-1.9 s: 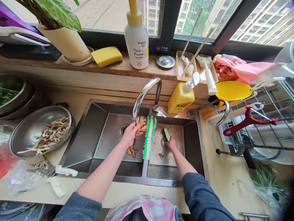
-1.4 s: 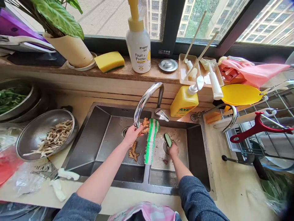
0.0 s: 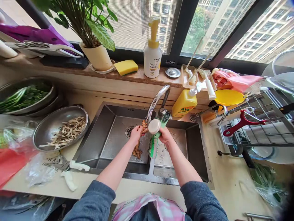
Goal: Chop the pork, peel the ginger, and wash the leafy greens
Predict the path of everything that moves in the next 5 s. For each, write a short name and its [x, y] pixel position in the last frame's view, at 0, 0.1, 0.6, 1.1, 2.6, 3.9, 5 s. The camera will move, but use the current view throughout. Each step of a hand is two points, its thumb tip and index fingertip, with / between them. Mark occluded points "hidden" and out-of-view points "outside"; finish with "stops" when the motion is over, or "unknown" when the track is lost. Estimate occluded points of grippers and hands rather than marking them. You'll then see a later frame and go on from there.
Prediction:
green scrubbing brush: [163, 122] [163, 125] [189, 141] [176, 131] [145, 125] [144, 118] [143, 121]
knobbly ginger root: [144, 127] [145, 125] [150, 124] [146, 123] [139, 126] [138, 120] [141, 124]
round metal sink strainer: [154, 126] [162, 114] [183, 128] [204, 141] stops
left hand: [143, 126]/[143, 127] [146, 125]/[145, 125] [148, 120]/[149, 122] [141, 119]/[146, 116] [140, 123]/[139, 117] [137, 119]/[137, 116] [140, 118]/[141, 116]
right hand: [155, 124]/[154, 125] [158, 129]/[157, 129] [192, 146]/[190, 142] [175, 137]/[178, 131] [145, 129]/[147, 122] [145, 131]/[146, 122] [146, 131]/[146, 122]

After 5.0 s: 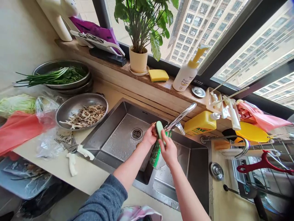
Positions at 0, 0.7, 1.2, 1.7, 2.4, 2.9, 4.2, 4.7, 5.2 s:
green scrubbing brush: [160, 130] [166, 128] [163, 136] [165, 135] [161, 131] [166, 133] [157, 127] [165, 122] [162, 126]
left hand: [155, 125]/[157, 123] [154, 125]/[158, 123] [154, 122]/[156, 122] [153, 124]/[154, 125] [152, 121]/[153, 122] [153, 122]/[156, 125] [152, 126]/[157, 127] [158, 130]/[157, 126] [164, 133]/[163, 130]
right hand: [161, 140]/[162, 131] [166, 137]/[168, 129] [165, 144]/[166, 135] [166, 144]/[166, 135] [164, 142]/[165, 134] [165, 140]/[168, 131] [157, 138]/[158, 129] [164, 132]/[164, 126] [163, 135]/[163, 127]

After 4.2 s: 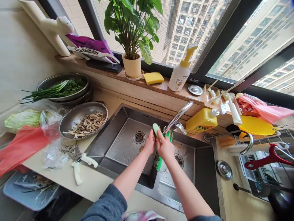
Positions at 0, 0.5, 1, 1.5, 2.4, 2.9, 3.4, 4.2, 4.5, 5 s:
green scrubbing brush: [157, 130] [165, 124] [161, 128] [166, 123] [164, 128] [166, 130] [169, 133] stops
knobbly ginger root: [154, 137] [154, 130] [158, 134] [156, 131] [156, 130] [153, 130] [159, 136] [159, 137] [160, 137] [156, 135]
left hand: [152, 129]/[157, 130] [158, 133]/[157, 129] [164, 136]/[163, 132] [160, 131]/[158, 128] [157, 130]/[157, 127] [151, 127]/[153, 127] [161, 141]/[162, 133] [157, 139]/[159, 130] [159, 139]/[161, 132] [155, 134]/[155, 131]
right hand: [158, 141]/[158, 132] [164, 134]/[164, 128] [163, 137]/[163, 129] [165, 134]/[166, 126] [162, 138]/[162, 130] unknown

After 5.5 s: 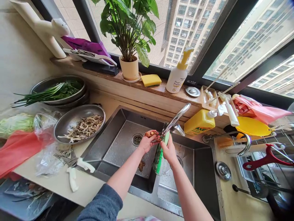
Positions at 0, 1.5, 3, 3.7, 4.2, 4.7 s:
green scrubbing brush: hidden [163, 137] hidden [166, 129] [156, 136] [159, 128]
knobbly ginger root: [153, 135] [155, 138] [156, 132] [151, 134] [150, 129] [150, 130]
left hand: [156, 135]/[155, 131] [160, 138]/[160, 138] [158, 133]/[157, 132] [153, 130]/[155, 130] [155, 129]/[155, 130] [154, 128]/[153, 133]

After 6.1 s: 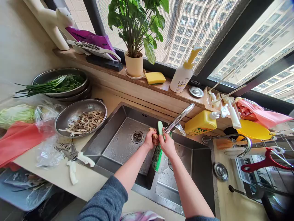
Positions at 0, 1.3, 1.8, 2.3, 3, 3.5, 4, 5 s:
green scrubbing brush: [160, 128] [161, 128] [153, 131] [158, 125] [160, 126] [159, 127] [160, 126] [163, 128]
knobbly ginger root: [154, 136] [151, 131] [146, 129] [149, 129] [147, 126] [149, 127] [147, 127] [150, 126]
curved chrome faucet spout: [181, 116] [174, 108] stops
left hand: [156, 130]/[156, 132] [153, 132]/[154, 127] [152, 124]/[150, 124] [153, 124]/[153, 124] [154, 125]/[155, 125] [156, 129]/[155, 124] [153, 125]/[152, 123] [154, 124]/[152, 123]
right hand: [161, 137]/[161, 131] [158, 131]/[162, 124] [155, 135]/[156, 126] [157, 130]/[159, 123] [160, 132]/[162, 124] [158, 131]/[160, 124] [159, 130]/[163, 124] [162, 130]/[165, 125]

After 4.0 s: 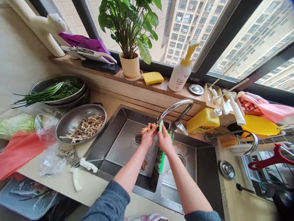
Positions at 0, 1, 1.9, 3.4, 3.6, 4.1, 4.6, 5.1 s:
green scrubbing brush: [161, 127] [164, 129] [158, 130] [176, 160] [187, 157] [159, 133] [157, 130] [158, 130]
knobbly ginger root: [147, 129] [151, 128] [154, 134] [147, 155] [139, 158] stops
left hand: [154, 127]/[152, 125] [155, 126]/[153, 125] [160, 134]/[161, 127] [146, 155]/[148, 151] [156, 153]/[157, 149] [152, 130]/[152, 131] [157, 126]/[157, 128] [157, 127]/[157, 128]
right hand: [160, 132]/[163, 125] [163, 131]/[166, 126] [161, 136]/[162, 125] [179, 165]/[179, 161] [179, 161]/[182, 159] [159, 139]/[162, 130] [158, 134]/[159, 126] [158, 133]/[160, 125]

